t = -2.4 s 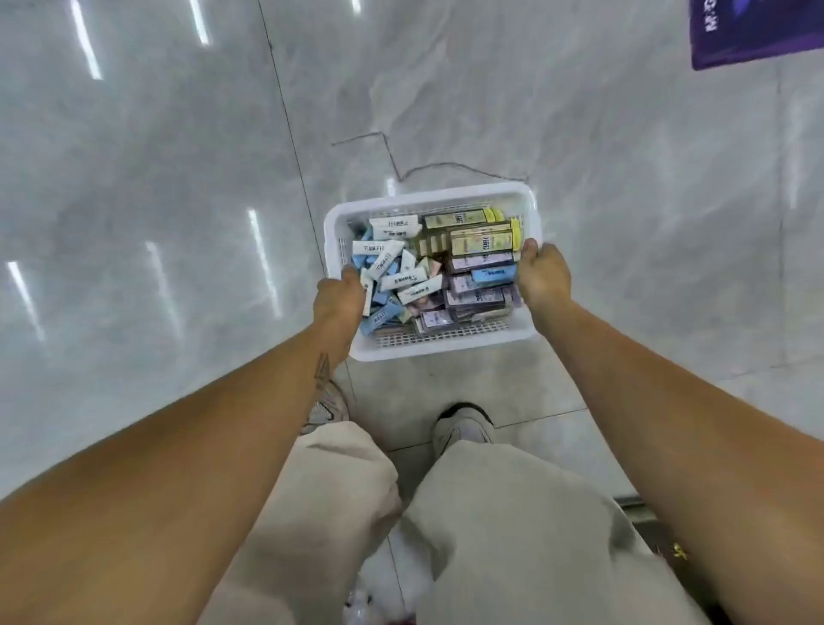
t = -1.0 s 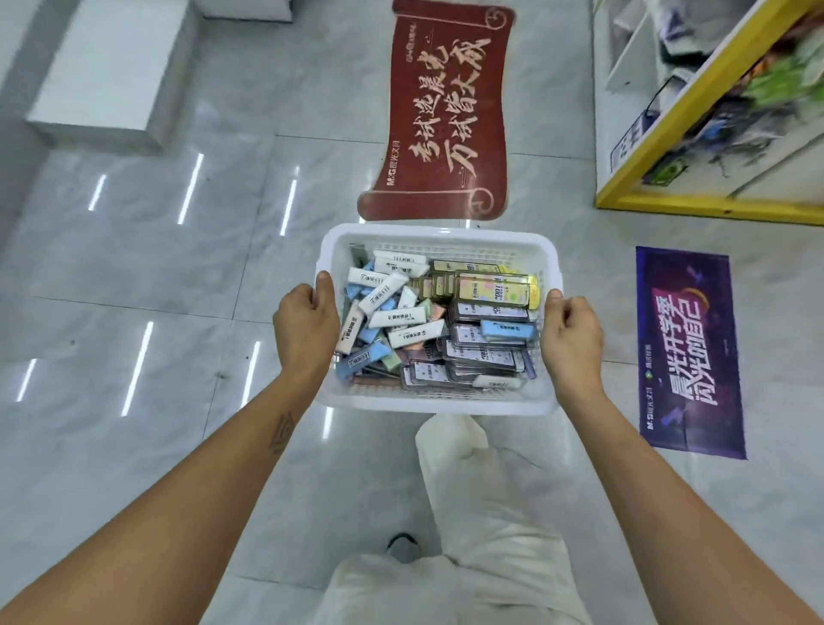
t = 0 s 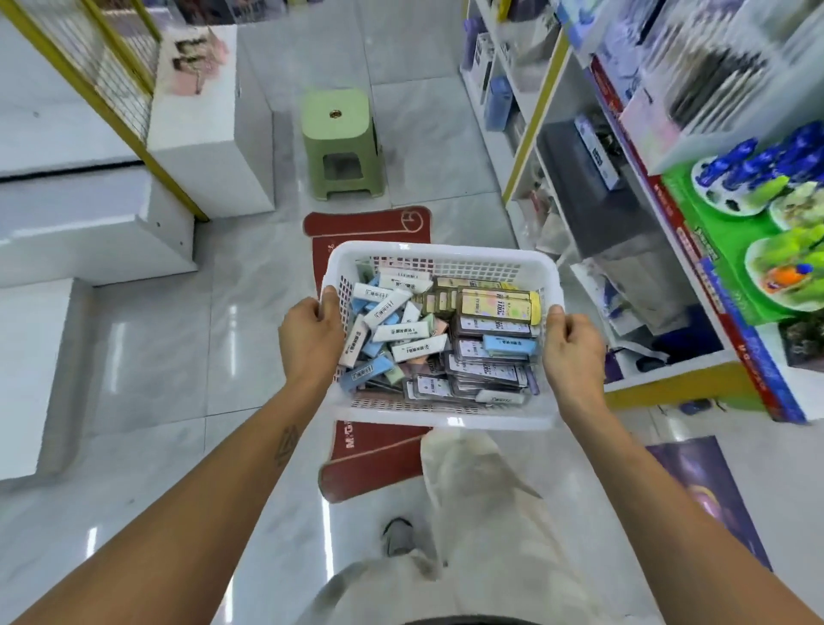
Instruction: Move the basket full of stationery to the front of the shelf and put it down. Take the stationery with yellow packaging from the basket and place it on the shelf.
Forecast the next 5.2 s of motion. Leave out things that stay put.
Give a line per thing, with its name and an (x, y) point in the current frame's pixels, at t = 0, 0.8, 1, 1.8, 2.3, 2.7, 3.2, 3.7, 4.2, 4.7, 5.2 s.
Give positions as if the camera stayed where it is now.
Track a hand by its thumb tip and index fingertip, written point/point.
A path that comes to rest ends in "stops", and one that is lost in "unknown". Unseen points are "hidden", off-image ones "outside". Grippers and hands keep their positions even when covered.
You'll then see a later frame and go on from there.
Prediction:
white plastic basket: (440, 335) (417, 78) (424, 52) (453, 25) (453, 60) (457, 118) (461, 142) (462, 155) (451, 177) stops
bunch of yellow pencil lead cases: (494, 303) (446, 4) outside outside (475, 12) (471, 85) (465, 120) (467, 131) (460, 153) (462, 143) (461, 146)
left hand: (325, 287)/(323, 328) outside outside outside outside (461, 46)/(447, 49) (457, 74)/(450, 80) (449, 97)/(449, 102) (444, 125)/(445, 126) (443, 134)/(458, 134) (445, 143)/(461, 143)
right hand: (557, 307)/(551, 338) (485, 5)/(477, 27) outside/(478, 3) outside (481, 29)/(469, 32) (474, 97)/(464, 103) (467, 130)/(461, 139) (469, 142)/(464, 150) (455, 167)/(456, 172) (443, 137)/(458, 141) (451, 159)/(463, 160)

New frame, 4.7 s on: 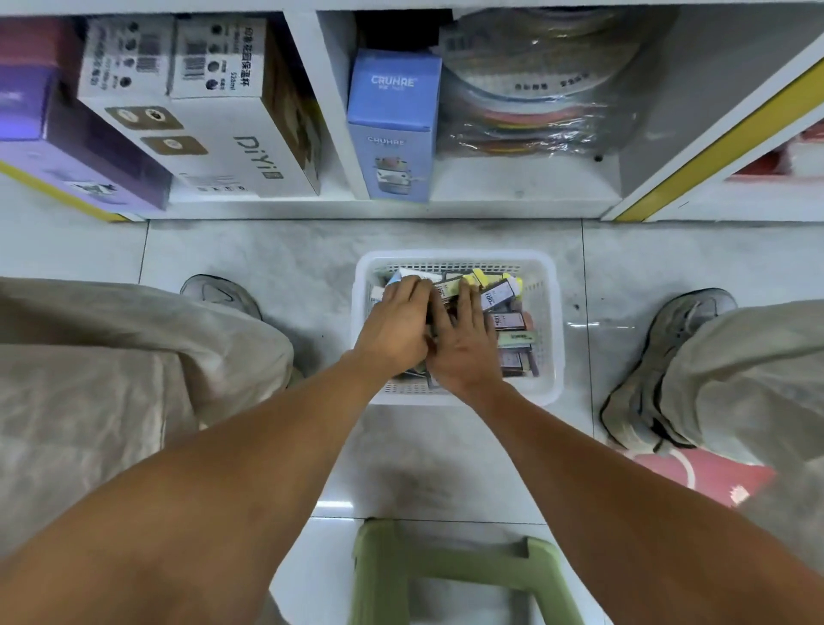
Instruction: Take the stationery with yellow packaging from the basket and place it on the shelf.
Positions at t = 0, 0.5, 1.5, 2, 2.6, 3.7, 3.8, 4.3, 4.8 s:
bunch of yellow pencil lead cases: (463, 283) (467, 289) (459, 285) (472, 179) outside outside outside outside outside
yellow pencil lead case: hidden hidden hidden (481, 229) hidden outside outside outside hidden
left hand: (419, 334)/(427, 290) (434, 331)/(447, 286) (443, 315)/(439, 293) (483, 232)/(476, 206) outside outside outside outside unknown
right hand: (425, 337)/(438, 292) (505, 330)/(510, 294) (498, 331)/(501, 304) (513, 214)/(493, 200) unknown

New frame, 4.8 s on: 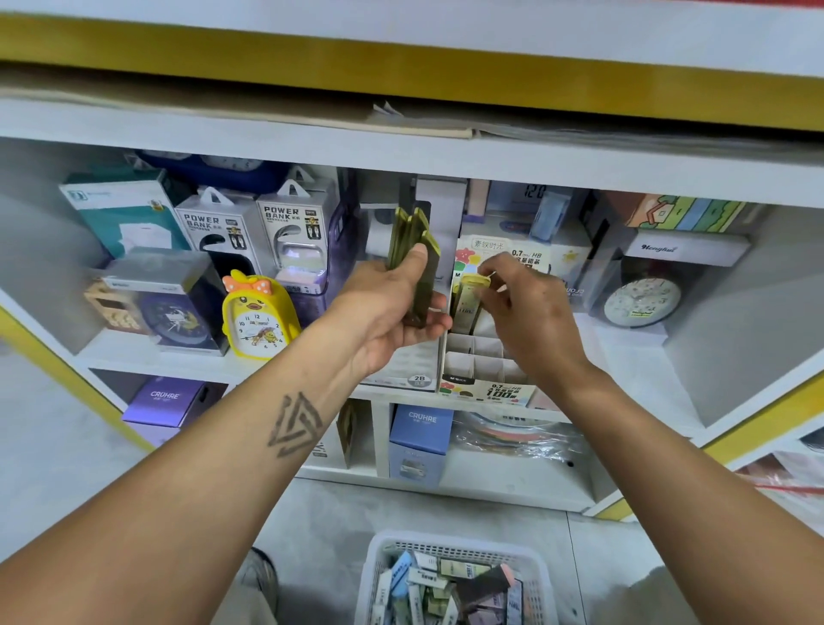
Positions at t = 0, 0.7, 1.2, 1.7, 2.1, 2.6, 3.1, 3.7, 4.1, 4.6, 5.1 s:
bunch of yellow pencil lead cases: (412, 262) (438, 256) (400, 241) (433, 259) (468, 281) (411, 244) (434, 270) (459, 261) (418, 247) (440, 274) hidden
yellow pencil lead case: hidden (464, 309) (480, 294) (463, 310) hidden hidden hidden hidden hidden hidden hidden
yellow pencil lead case: hidden hidden hidden hidden (479, 278) (486, 294) (462, 328) (460, 334) (459, 338) hidden hidden
yellow pencil lead case: hidden hidden hidden hidden hidden hidden hidden (464, 310) (488, 304) (471, 321) hidden
left hand: (425, 247)/(433, 275) (453, 258)/(458, 297) (412, 245)/(418, 279) (438, 251)/(449, 298) (482, 287)/(473, 325) (419, 253)/(424, 294) (428, 255)/(447, 301) (457, 266)/(468, 311) (418, 255)/(429, 293) (425, 256)/(441, 304) (473, 322)/(449, 317)
right hand: (485, 286)/(483, 283) (492, 275)/(487, 275) (505, 271)/(490, 251) (491, 290)/(477, 284) (483, 251)/(482, 283) (508, 273)/(504, 253) (481, 304)/(468, 300) (488, 276)/(484, 288) (516, 291)/(493, 260) (485, 308)/(476, 282) (488, 278)/(487, 274)

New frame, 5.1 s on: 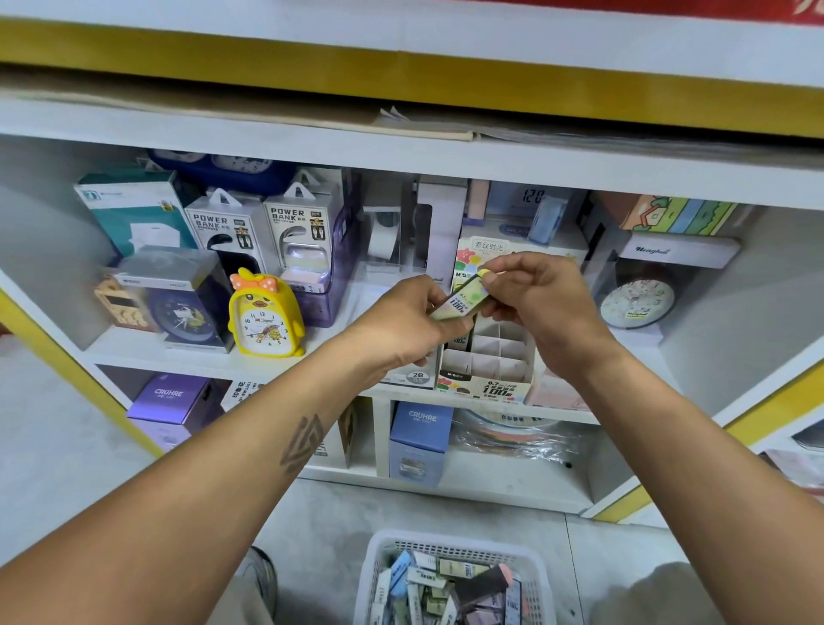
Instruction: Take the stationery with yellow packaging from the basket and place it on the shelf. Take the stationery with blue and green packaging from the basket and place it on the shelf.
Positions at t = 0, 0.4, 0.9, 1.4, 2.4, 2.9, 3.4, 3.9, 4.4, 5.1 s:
yellow pencil lead case: (462, 298) (474, 312) (460, 327) stops
bunch of blue, green and white lead cases: hidden hidden hidden (400, 580) (400, 580) (402, 574) (401, 597) outside (430, 563) (453, 420)
slim pale lead case: hidden hidden hidden hidden hidden hidden hidden (473, 601) (464, 578) (560, 457)
blue lead case: hidden hidden hidden hidden hidden hidden hidden hidden (445, 521) (491, 382)
left hand: (473, 319)/(449, 314) (400, 385)/(411, 367) (394, 368)/(413, 351) (418, 567)/(410, 567) (431, 621)/(388, 585) (428, 620)/(395, 584) (414, 618)/(400, 588) outside (458, 592)/(463, 568) (509, 464)/(519, 431)
right hand: (488, 277)/(486, 273) (487, 289)/(488, 277) (499, 303)/(479, 290) (484, 573)/(472, 566) outside/(475, 592) outside/(474, 594) outside/(474, 596) outside/(480, 602) (469, 574)/(459, 571) (594, 415)/(581, 401)

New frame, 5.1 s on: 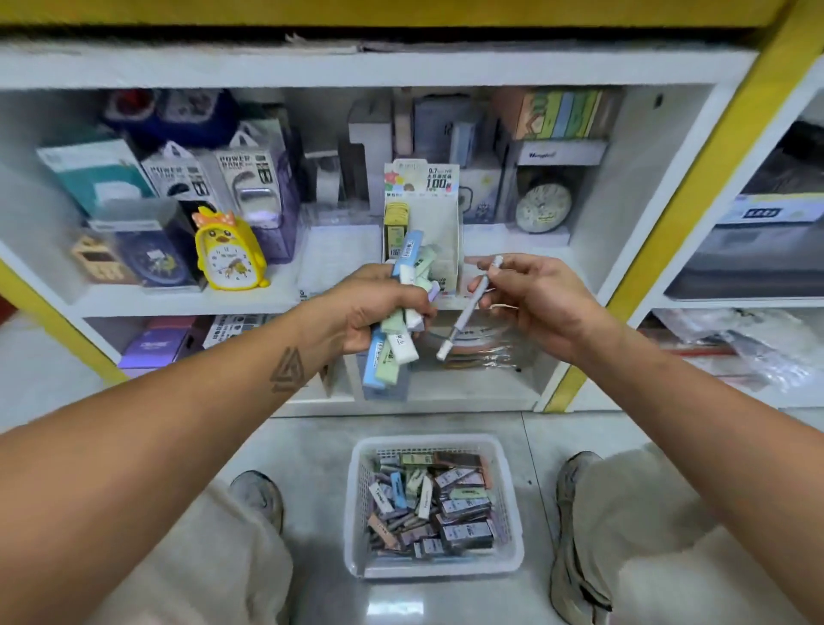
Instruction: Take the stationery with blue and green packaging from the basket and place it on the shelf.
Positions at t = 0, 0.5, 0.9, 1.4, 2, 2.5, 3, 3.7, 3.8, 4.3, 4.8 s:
bunch of blue, green and white lead cases: (399, 313) (420, 252) (405, 251) (412, 255) (413, 263) (402, 265) (392, 263) (332, 285) (321, 283) (253, 264) (253, 268)
slim pale lead case: (470, 307) (527, 228) (495, 218) (484, 224) (490, 205) (473, 191) (461, 176) hidden hidden hidden hidden
blue lead case: (408, 253) (423, 167) (412, 158) (421, 166) (430, 171) (412, 171) (395, 167) (364, 159) (365, 159) (311, 236) (295, 253)
green lead case: hidden hidden hidden hidden hidden hidden (413, 186) (344, 202) (331, 201) (236, 181) (221, 186)
left hand: (429, 312)/(435, 289) (446, 239)/(449, 221) (433, 233)/(434, 215) (442, 238)/(444, 217) (446, 243)/(449, 221) (432, 242)/(434, 221) (417, 242)/(422, 219) (352, 257)/(351, 240) (339, 254)/(339, 238) (264, 234)/(265, 225) (252, 240)/(250, 227)
right hand: (488, 269)/(481, 263) (497, 200)/(504, 209) (504, 234)/(497, 226) (487, 214)/(481, 214) (504, 181)/(495, 175) (488, 196)/(476, 184) (462, 177)/(455, 171) (383, 161)/(381, 162) (382, 162)/(380, 164) (331, 225)/(323, 236) (319, 256)/(303, 246)

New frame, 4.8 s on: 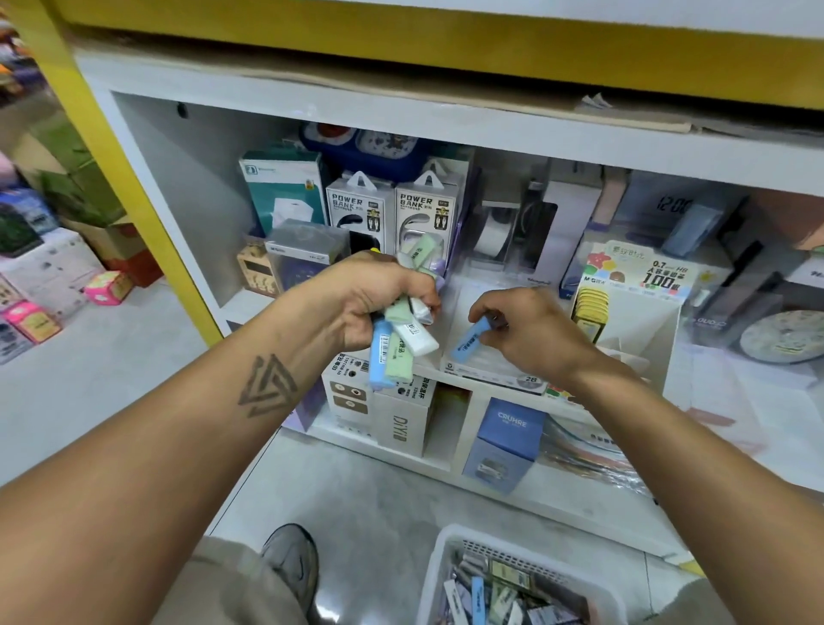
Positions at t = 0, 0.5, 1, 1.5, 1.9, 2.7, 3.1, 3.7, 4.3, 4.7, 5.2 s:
bunch of blue, green and white lead cases: (403, 322) (416, 321) (475, 347) (482, 351) (454, 331) (418, 332) (435, 334) (441, 350) (434, 338) (440, 337) (466, 338)
blue lead case: (472, 338) (451, 354) hidden hidden hidden (462, 345) hidden hidden hidden hidden hidden
green lead case: (422, 251) (426, 248) (518, 272) (518, 278) (546, 261) (486, 348) (487, 352) (487, 352) (487, 352) (487, 352) hidden
white lead case: hidden hidden (497, 288) (492, 291) (484, 264) (448, 263) (465, 264) (532, 273) (514, 348) (519, 353) (523, 359)
left hand: (432, 313)/(434, 299) (442, 310)/(446, 291) (519, 342)/(521, 315) (523, 340)/(523, 313) (492, 316)/(488, 296) (452, 313)/(454, 293) (471, 313)/(465, 289) (481, 330)/(481, 309) (471, 312)/(461, 288) (475, 312)/(463, 284) (497, 310)/(477, 287)
right hand: (485, 333)/(470, 318) (461, 341)/(461, 342) (525, 259)/(521, 273) (541, 268)/(533, 270) (575, 256)/(570, 255) (498, 326)/(493, 330) (500, 330)/(482, 327) (554, 258)/(552, 254) (527, 329)/(514, 326) (531, 333)/(521, 334) (518, 298)/(519, 324)

